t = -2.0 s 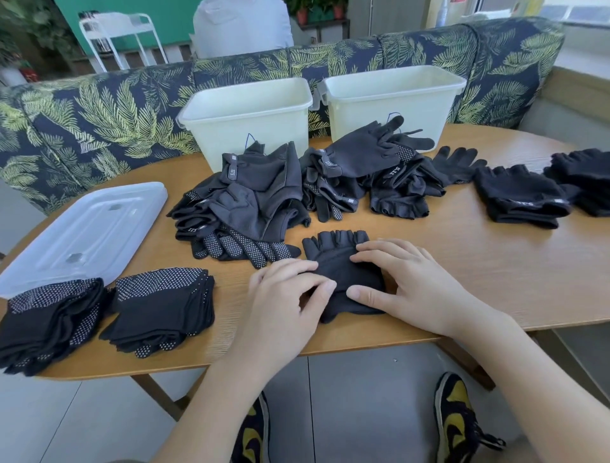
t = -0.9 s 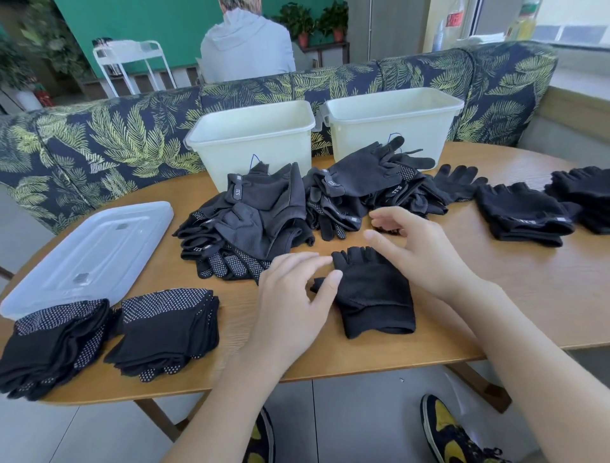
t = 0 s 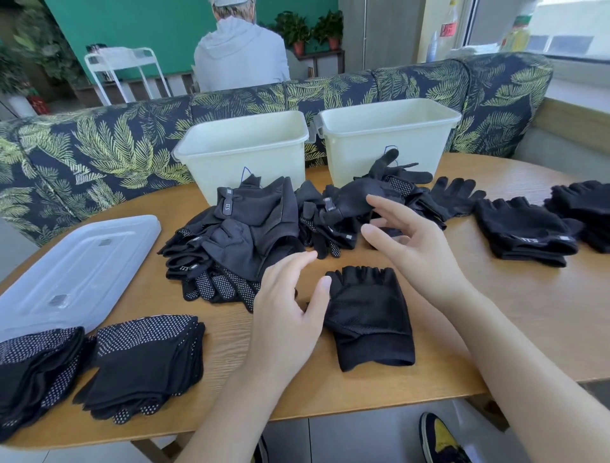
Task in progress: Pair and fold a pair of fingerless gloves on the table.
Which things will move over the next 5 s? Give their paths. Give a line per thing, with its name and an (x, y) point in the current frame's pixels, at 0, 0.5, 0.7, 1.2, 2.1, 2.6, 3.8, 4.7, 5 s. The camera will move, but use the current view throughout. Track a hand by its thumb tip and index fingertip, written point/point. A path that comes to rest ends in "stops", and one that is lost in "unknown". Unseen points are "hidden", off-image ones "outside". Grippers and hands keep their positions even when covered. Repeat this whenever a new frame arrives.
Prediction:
black fingerless glove with 5.11 strap: (356, 202) (360, 251) (338, 267) (319, 261) (361, 271) (329, 269) (367, 324) (364, 325) (363, 334)
left hand: (324, 276)/(315, 252) (354, 284)/(333, 249) (325, 264)/(325, 256) (293, 250)/(306, 255) (370, 274)/(360, 248) (315, 254)/(326, 255) (344, 305)/(319, 268) (340, 314)/(331, 297) (308, 297)/(317, 293)
right hand: (366, 226)/(368, 195) (362, 283)/(354, 249) (362, 282)/(358, 228) (389, 254)/(388, 236) (377, 246)/(359, 261) (394, 237)/(355, 256) (377, 297)/(379, 282) (379, 302)/(378, 281) (377, 301)/(377, 286)

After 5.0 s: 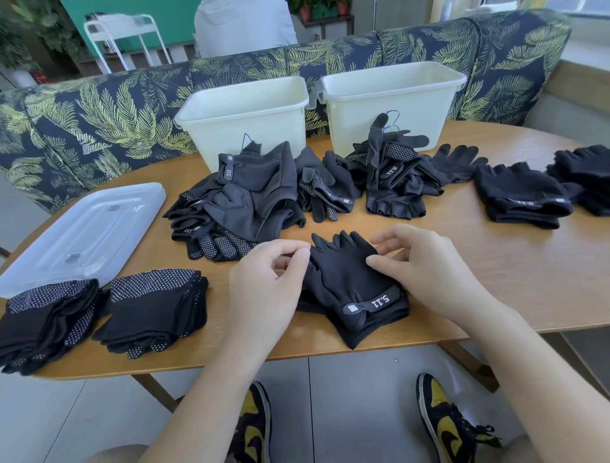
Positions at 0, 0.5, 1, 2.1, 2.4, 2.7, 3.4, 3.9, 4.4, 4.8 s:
black fingerless glove: (362, 330) (362, 330) (362, 330) (372, 346) (395, 363) (402, 370) (481, 349) (550, 272) outside outside
black fingerless glove with 5.11 strap: (351, 282) (335, 281) (337, 270) (368, 288) (385, 308) (390, 321) (449, 295) (517, 249) outside outside
left hand: (301, 251)/(311, 248) (297, 282)/(302, 275) (297, 270)/(307, 262) (335, 306)/(337, 275) (373, 348)/(367, 295) (383, 313)/(394, 315) (429, 297)/(431, 258) (503, 263)/(506, 185) outside outside
right hand: (368, 258)/(369, 244) (333, 342)/(326, 280) (316, 317)/(336, 257) (369, 372)/(362, 290) (392, 361)/(384, 307) (405, 391)/(389, 327) (519, 290)/(473, 270) (559, 263)/(557, 229) outside/(565, 191) outside/(598, 161)

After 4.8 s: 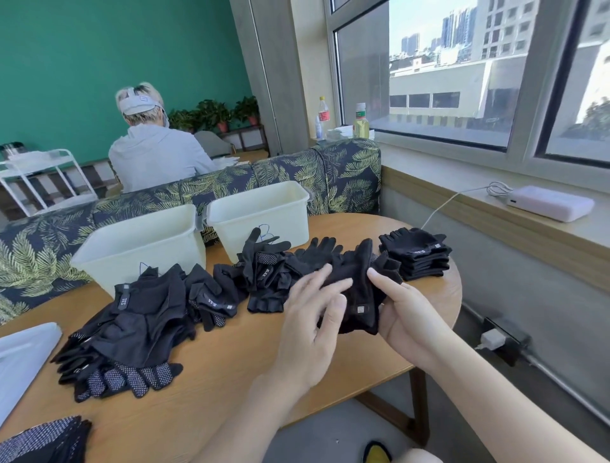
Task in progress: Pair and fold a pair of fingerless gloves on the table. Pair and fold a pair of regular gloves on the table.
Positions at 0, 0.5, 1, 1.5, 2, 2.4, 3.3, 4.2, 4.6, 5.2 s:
black fingerless glove: (358, 298) (360, 291) (370, 275) (361, 248) (359, 257) (360, 268) (364, 274) stops
black fingerless glove with 5.11 strap: (355, 288) (358, 283) (369, 269) (358, 239) (357, 248) (358, 259) stops
left hand: (342, 295)/(355, 280) (348, 278)/(353, 259) (361, 271)/(370, 253) (357, 244)/(357, 221) (356, 249)/(356, 230) (358, 260)/(358, 241) (352, 263)/(345, 244) (307, 283)/(307, 275) (267, 318)/(268, 306) (273, 297)/(266, 284)
right hand: (368, 271)/(347, 267) (370, 255)/(347, 255) (371, 261)/(359, 254) (392, 231)/(391, 221) (389, 237)/(392, 237) (390, 246)/(391, 245) (363, 267)/(376, 283) (344, 301)/(330, 284) (293, 297)/(297, 280) (298, 281)/(300, 270)

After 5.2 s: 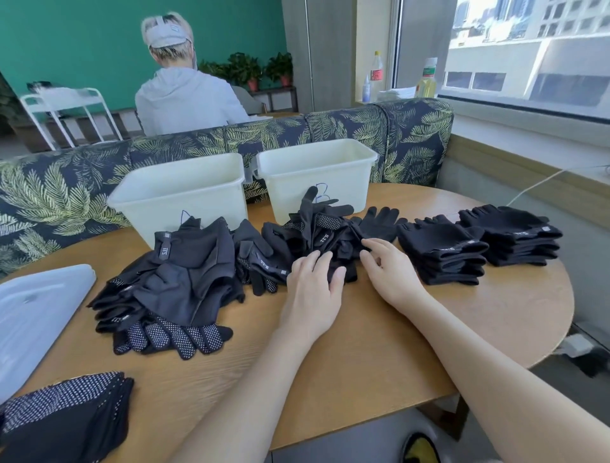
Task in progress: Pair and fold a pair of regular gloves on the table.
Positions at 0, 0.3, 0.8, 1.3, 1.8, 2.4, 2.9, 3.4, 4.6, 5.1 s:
black full-finger glove: (374, 227) (371, 236) (372, 238) (374, 239) (376, 235) (381, 231) (344, 311) (297, 386) (277, 373) (277, 373)
left hand: (339, 267)/(327, 251) (333, 262)/(323, 249) (345, 274)/(337, 252) (334, 267)/(335, 252) (339, 268)/(332, 252) (346, 271)/(337, 250) (291, 281)/(293, 275) (268, 333)/(274, 318) (260, 338)/(266, 313) (257, 314)/(259, 291)
right hand: (365, 252)/(364, 239) (368, 268)/(360, 257) (358, 263)/(361, 252) (361, 253)/(355, 265) (361, 246)/(359, 246) (380, 245)/(378, 229) (331, 353)/(320, 340) (327, 376)/(321, 395) (305, 303)/(304, 289) (284, 267)/(291, 241)

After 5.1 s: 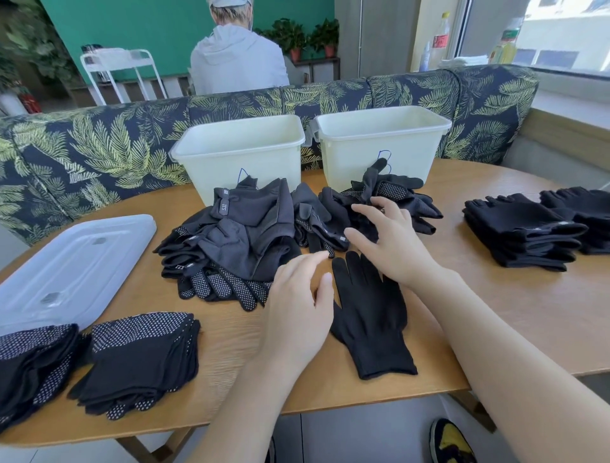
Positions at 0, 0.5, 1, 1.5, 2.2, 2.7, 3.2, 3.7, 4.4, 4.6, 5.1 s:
black full-finger glove with white grip dots: (385, 191) (377, 198) (362, 251) (365, 267) (349, 262) (368, 263) (370, 276) (369, 292) (373, 304) (373, 306) (369, 310)
left hand: (324, 273)/(326, 251) (330, 267)/(332, 244) (337, 268)/(339, 247) (341, 273)/(354, 273) (355, 271)/(347, 240) (373, 289)/(375, 279) unknown
right hand: (349, 231)/(354, 206) (385, 211)/(384, 193) (378, 274)/(369, 278) (372, 297)/(364, 305) (382, 237)/(349, 249) (383, 233)/(364, 223) (386, 224)/(360, 236) (390, 233)/(366, 251) (389, 240)/(381, 271) (391, 243)/(385, 267) (374, 339)/(366, 294)

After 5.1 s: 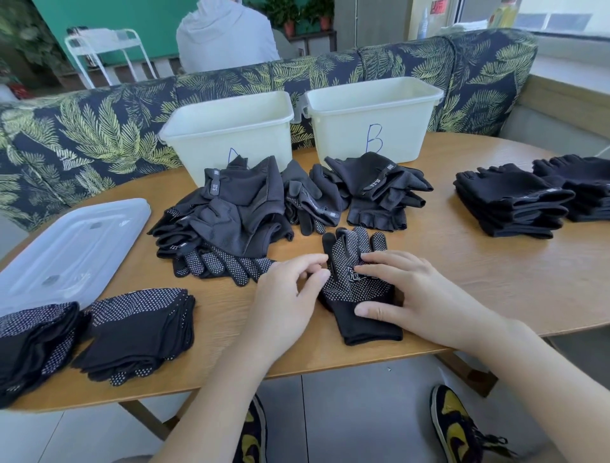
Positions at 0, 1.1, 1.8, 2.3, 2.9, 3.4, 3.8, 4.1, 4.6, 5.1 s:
black full-finger glove: (330, 250) (330, 250) hidden hidden hidden hidden (382, 351) (384, 355) (385, 390) (385, 371)
black full-finger glove with white grip dots: (356, 282) (356, 282) (355, 279) (354, 281) (356, 281) (362, 281) (362, 287) (363, 286) (367, 302) (365, 308)
left hand: (324, 273)/(330, 256) (321, 273)/(326, 256) (343, 238)/(344, 217) (325, 240)/(328, 229) (339, 240)/(349, 233) (358, 335)/(352, 311) (357, 335)/(355, 325) (367, 342)/(359, 327) (371, 397)/(360, 341) (364, 344)/(364, 320)
right hand: (358, 307)/(353, 266) (358, 313)/(351, 268) (359, 314)/(350, 269) (361, 311)/(351, 263) (363, 306)/(352, 263) (384, 351)/(373, 317) (386, 334)/(382, 328) (390, 346)/(383, 326) (387, 366)/(382, 348) (389, 368)/(375, 318)

